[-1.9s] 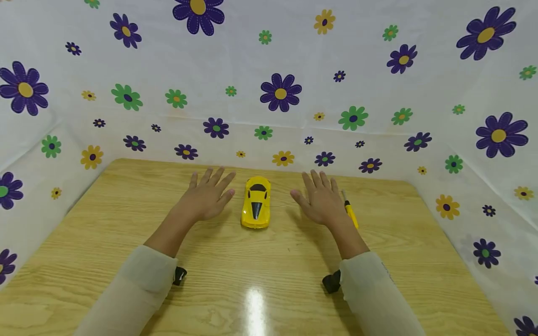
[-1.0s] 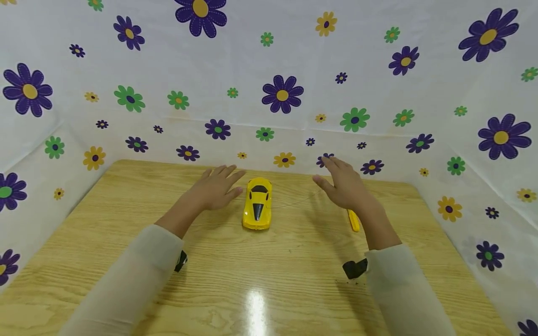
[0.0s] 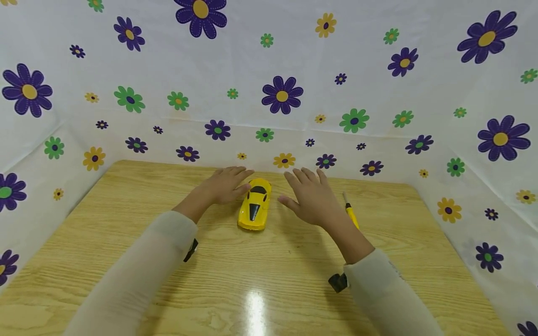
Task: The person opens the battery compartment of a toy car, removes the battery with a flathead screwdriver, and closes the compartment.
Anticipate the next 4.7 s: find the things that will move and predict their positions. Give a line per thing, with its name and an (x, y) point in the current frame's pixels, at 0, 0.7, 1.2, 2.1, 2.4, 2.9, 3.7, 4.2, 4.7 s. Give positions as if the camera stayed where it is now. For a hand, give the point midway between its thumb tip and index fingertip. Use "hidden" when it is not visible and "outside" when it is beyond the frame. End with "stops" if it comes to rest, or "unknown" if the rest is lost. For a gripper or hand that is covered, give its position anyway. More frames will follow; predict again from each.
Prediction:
yellow toy car: (256, 204) (255, 204) (254, 205) (263, 208) (266, 208) (267, 209) stops
left hand: (255, 179) (257, 184) (257, 185) (254, 194) (253, 200) (251, 207) (255, 215) (256, 214) (260, 212)
right hand: (283, 186) (262, 208) (257, 217) (275, 219) (279, 220) (282, 219) (285, 216) (283, 211) (281, 210)

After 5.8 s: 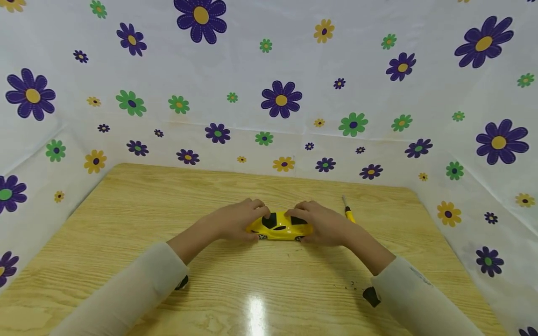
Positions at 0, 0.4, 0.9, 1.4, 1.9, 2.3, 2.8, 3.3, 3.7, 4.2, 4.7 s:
yellow toy car: (279, 226) (281, 235) (281, 243) (281, 243) (282, 243) (282, 240) (283, 236) (285, 230) (285, 226) (284, 221) (283, 221)
left hand: (266, 226) (266, 236) (266, 244) (266, 245) (267, 243) (266, 239) (266, 234) (266, 228) (266, 223) (263, 216) (262, 214)
right hand: (293, 227) (296, 235) (297, 244) (298, 245) (300, 243) (303, 239) (304, 235) (306, 230) (307, 226) (309, 216) (311, 216)

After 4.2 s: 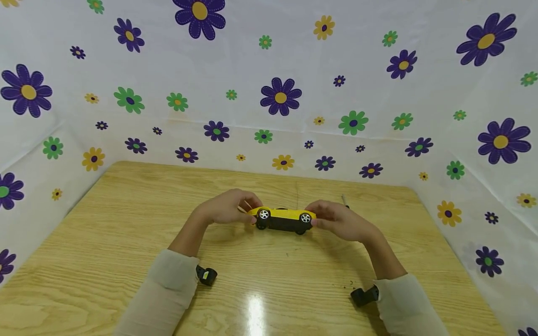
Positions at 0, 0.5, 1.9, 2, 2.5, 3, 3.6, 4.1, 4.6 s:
yellow toy car: (282, 220) (282, 220) (279, 217) (278, 218) (275, 215) (271, 209) (268, 204) stops
black battery cover: hidden (283, 224) (279, 221) (278, 220) (277, 217) (271, 209) (269, 204) stops
left hand: (262, 215) (261, 213) (256, 210) (255, 209) (252, 206) (248, 200) (244, 197) stops
right hand: (308, 215) (310, 215) (308, 216) (308, 216) (306, 211) (301, 201) (296, 195) stops

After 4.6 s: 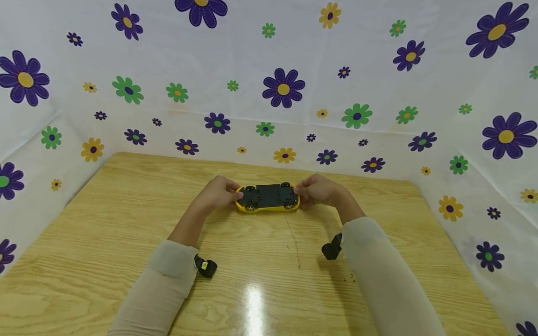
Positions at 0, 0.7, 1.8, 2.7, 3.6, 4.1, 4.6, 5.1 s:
left hand: (244, 191) (245, 189) (263, 198) (258, 198) (260, 197) (261, 196) (262, 194) (259, 183)
right hand: (295, 192) (295, 189) (282, 196) (282, 209) (276, 220) (271, 220) (273, 218) (268, 219)

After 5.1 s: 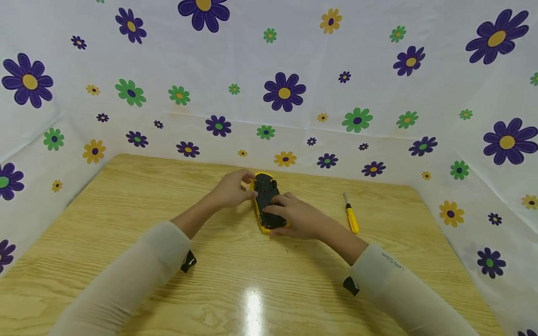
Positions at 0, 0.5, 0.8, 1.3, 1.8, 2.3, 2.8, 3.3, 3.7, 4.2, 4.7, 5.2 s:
yellow toy car: (267, 203) (265, 204) (265, 204) (268, 212) (270, 220) (271, 226) stops
black battery cover: (267, 199) (265, 200) (264, 203) (266, 209) (268, 217) (269, 224) stops
left hand: (259, 185) (256, 191) (257, 191) (263, 202) (266, 211) (266, 218) stops
right hand: (268, 222) (266, 224) (266, 226) (268, 232) (271, 242) (272, 250) (271, 239) (280, 215) (282, 214) (282, 217) stops

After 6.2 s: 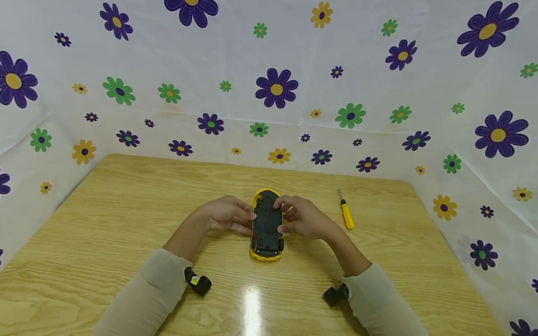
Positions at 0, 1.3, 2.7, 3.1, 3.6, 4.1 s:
black battery cover: (267, 222) (269, 224) (269, 221) (277, 213) (294, 201) (304, 189)
right hand: (277, 218) (279, 219) (280, 210) (289, 203) (304, 193) (314, 182)

